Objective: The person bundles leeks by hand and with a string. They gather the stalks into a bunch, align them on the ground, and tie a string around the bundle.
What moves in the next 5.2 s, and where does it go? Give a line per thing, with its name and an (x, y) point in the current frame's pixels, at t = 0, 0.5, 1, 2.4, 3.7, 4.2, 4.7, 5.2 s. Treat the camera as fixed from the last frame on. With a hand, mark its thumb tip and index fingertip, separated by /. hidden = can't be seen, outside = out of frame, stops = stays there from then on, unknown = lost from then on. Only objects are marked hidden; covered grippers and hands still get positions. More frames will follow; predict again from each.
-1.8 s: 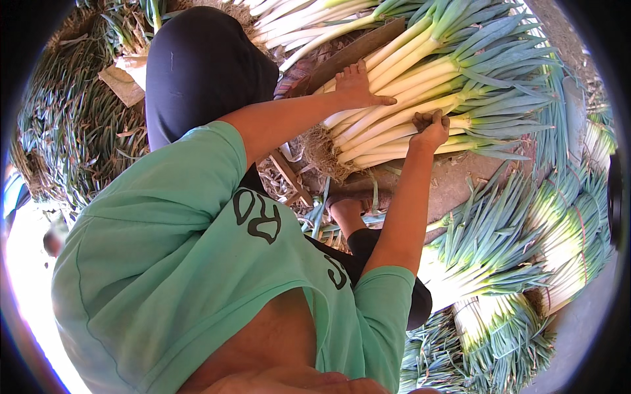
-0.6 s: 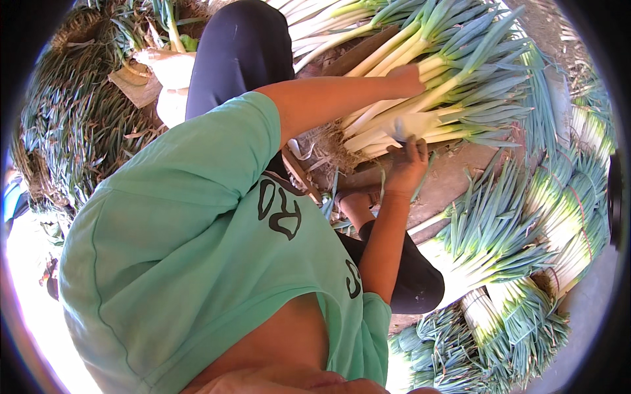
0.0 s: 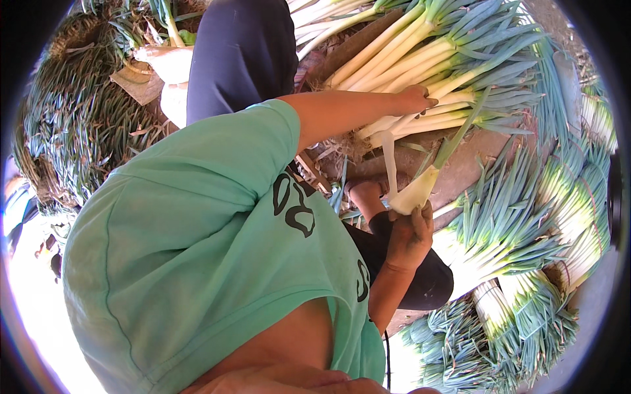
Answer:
peeled leek leaf with white sheath: (417, 189) (418, 235) (449, 343) (442, 236) stops
small bunch of leeks: hidden hidden hidden hidden (514, 221) (461, 168) (491, 178) (434, 114)
left hand: (437, 103)/(425, 107) (447, 107)/(433, 107) (439, 95)/(429, 86) (380, 129)/(398, 132) (496, 247)/(488, 233) (443, 199)/(439, 195) (436, 208)/(450, 188) (378, 146)/(366, 130)
right hand: (418, 209)/(414, 194) (426, 256)/(424, 244) (463, 357)/(465, 348) (432, 257)/(435, 261) (500, 204)/(492, 195) (457, 175)/(444, 170) (507, 161)/(505, 155) (423, 104)/(442, 117)

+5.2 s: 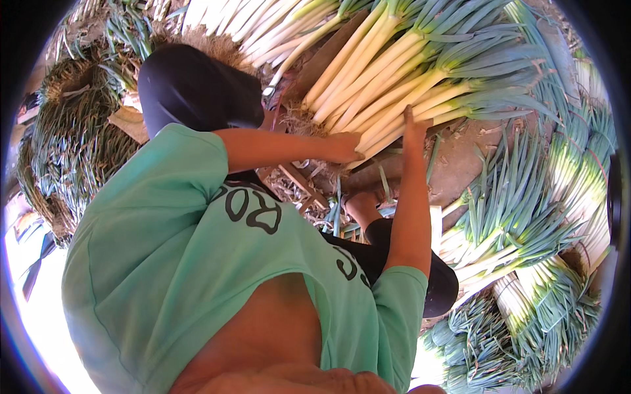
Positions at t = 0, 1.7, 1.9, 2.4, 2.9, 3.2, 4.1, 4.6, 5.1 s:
long white leek with green leaves: hidden (501, 260) (488, 258) (494, 252) (534, 259) (503, 158) (446, 137) (435, 161) (449, 162)
long white leek with green leaves: hidden hidden hidden hidden hidden hidden hidden (429, 147) (446, 143)
left hand: (364, 159)/(352, 144) (366, 158)/(379, 152) (358, 153)/(370, 148) (354, 153)/(368, 148) (438, 182)/(434, 179) (444, 169)/(441, 182) (391, 159)/(389, 157) (381, 189)/(373, 161) (387, 184)/(388, 176)
right hand: (406, 107)/(430, 117) (479, 242)/(481, 243) (469, 258)/(475, 273) (470, 252)/(474, 257) (541, 259)/(536, 257) (495, 153)/(487, 145) (429, 141)/(429, 135) (464, 122)/(467, 123) (488, 147)/(473, 128)

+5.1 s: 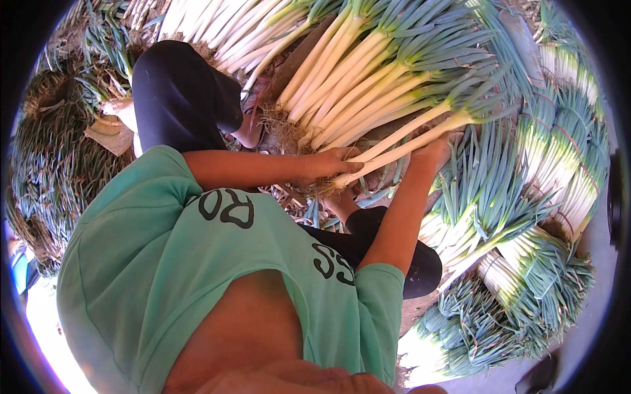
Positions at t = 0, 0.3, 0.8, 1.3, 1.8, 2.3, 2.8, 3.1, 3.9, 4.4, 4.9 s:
long white leek with green leaves: (419, 143) (419, 150) (388, 89) (361, 104) (363, 101) (437, 157) (483, 251) (472, 246) (452, 123) (375, 77) (367, 79)
long white leek with green leaves: (414, 126) (421, 142) (392, 62) (366, 66) (369, 72) (350, 29) (340, 16) (318, 15) (375, 64) (359, 56) (359, 56)
peeled leek leaf with white sheath: hidden hidden hidden hidden hidden (455, 136) (484, 235) (474, 225) (448, 200) stops
left hand: (363, 167)/(363, 162) (359, 183)/(360, 179) (412, 55)/(399, 52) (388, 37)/(383, 52) (386, 40)/(378, 58) outside outside outside (346, 103)/(337, 92) (332, 107)/(328, 97) (339, 107)/(315, 72)
right hand: (454, 127)/(439, 112) (440, 121)/(439, 116) (381, 111)/(397, 100) (387, 65)/(373, 61) (393, 69)/(379, 56) (494, 152)/(484, 144) (526, 253)/(507, 257) (509, 236)/(501, 244) (482, 99)/(479, 102) (376, 74)/(384, 78) (373, 64)/(385, 70)

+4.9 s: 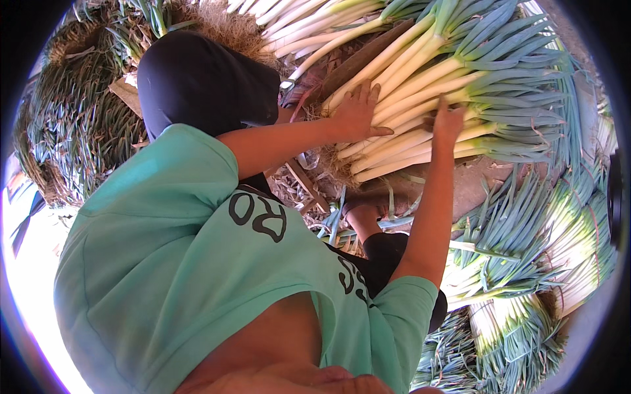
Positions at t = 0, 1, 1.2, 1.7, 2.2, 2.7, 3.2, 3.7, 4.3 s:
small bunch of leeks: hidden hidden hidden (485, 302) (474, 292) (479, 289) (479, 281) (451, 240) (475, 99)
left hand: (390, 132)/(374, 84) (385, 124)/(367, 76) (381, 118)/(362, 73) (370, 102)/(357, 65) (361, 94)/(349, 59) (437, 159)/(443, 136) (464, 272)/(457, 275) (423, 267)/(417, 258) (398, 135)/(387, 109)
right hand: (440, 94)/(450, 103) (430, 124)/(444, 138) (426, 118)/(440, 130) (479, 297)/(475, 302) (449, 287)/(445, 292) (459, 285)/(459, 279) (467, 282)/(463, 276) (460, 237)/(446, 228) (486, 81)/(490, 77)

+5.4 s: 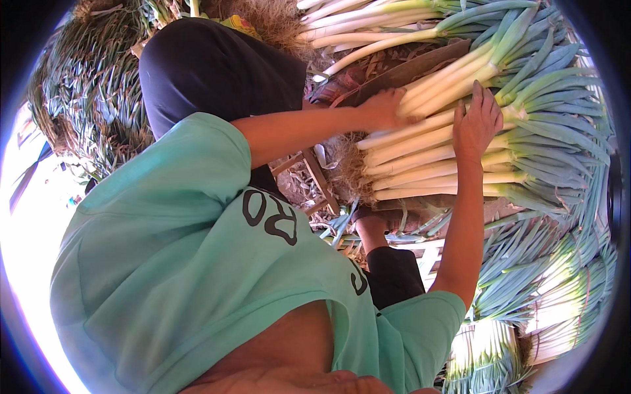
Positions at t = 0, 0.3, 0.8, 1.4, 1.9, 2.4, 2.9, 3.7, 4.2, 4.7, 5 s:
small bunch of leeks: (456, 81) (458, 88) (449, 102) hidden hidden hidden hidden hidden hidden hidden hidden
thin leek with green leaves: (449, 192) (449, 192) (449, 192) (449, 192) (468, 271) (469, 144) hidden hidden hidden hidden hidden
thin leek with green leaves: hidden hidden hidden hidden hidden hidden hidden hidden (456, 297) (456, 293) (463, 285)
left hand: (423, 125)/(400, 93) (417, 158)/(401, 98) (419, 166)/(406, 103) (426, 154)/(409, 94) (427, 149)/(408, 92) (423, 143)/(406, 94) (424, 160)/(412, 95) (420, 156)/(409, 93) (414, 135)/(401, 78) (401, 116)/(397, 76) (403, 117)/(397, 74)
right hand: (465, 103)/(478, 83) (459, 98)/(465, 84) (453, 92)/(457, 85) (494, 222)/(495, 234) (486, 243)/(494, 257) (453, 130)/(480, 145) (452, 135)/(479, 147) (481, 127)/(502, 117) (435, 307)/(433, 304) (439, 288)/(443, 297) (449, 282)/(447, 285)

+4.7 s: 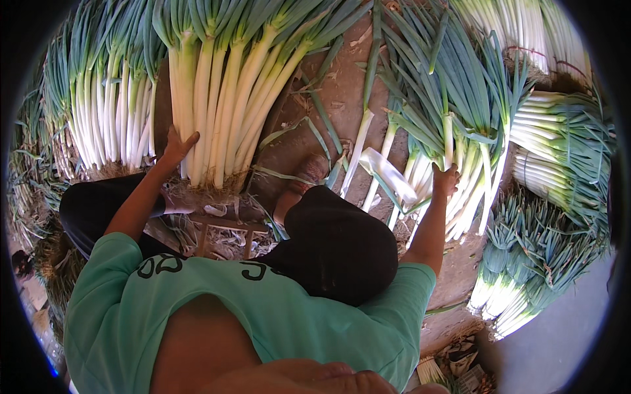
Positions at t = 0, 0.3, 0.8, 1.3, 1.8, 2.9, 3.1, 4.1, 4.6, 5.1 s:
thin leek with green leaves: (449, 146) (423, 131) (464, 100) outside (235, 81) hidden hidden hidden hidden hidden
long white leek with green leaves: hidden hidden hidden hidden hidden hidden hidden (457, 157) (451, 148) (452, 55)
left hand: (197, 136)/(177, 124) (198, 134)/(177, 123) (215, 129)/(182, 120) (219, 131)/(184, 123) (219, 133)/(184, 124) (227, 145)/(188, 125) (225, 146)/(185, 126) (210, 143)/(178, 126) (203, 143)/(173, 127) (221, 138)/(183, 124)
right hand: (435, 165)/(450, 165) (414, 149)/(422, 153) (471, 89)/(453, 97) outside (227, 99)/(244, 97) outside (204, 41)/(206, 16) (450, 178)/(462, 178) (449, 158)/(458, 159) (448, 14)/(444, 19)

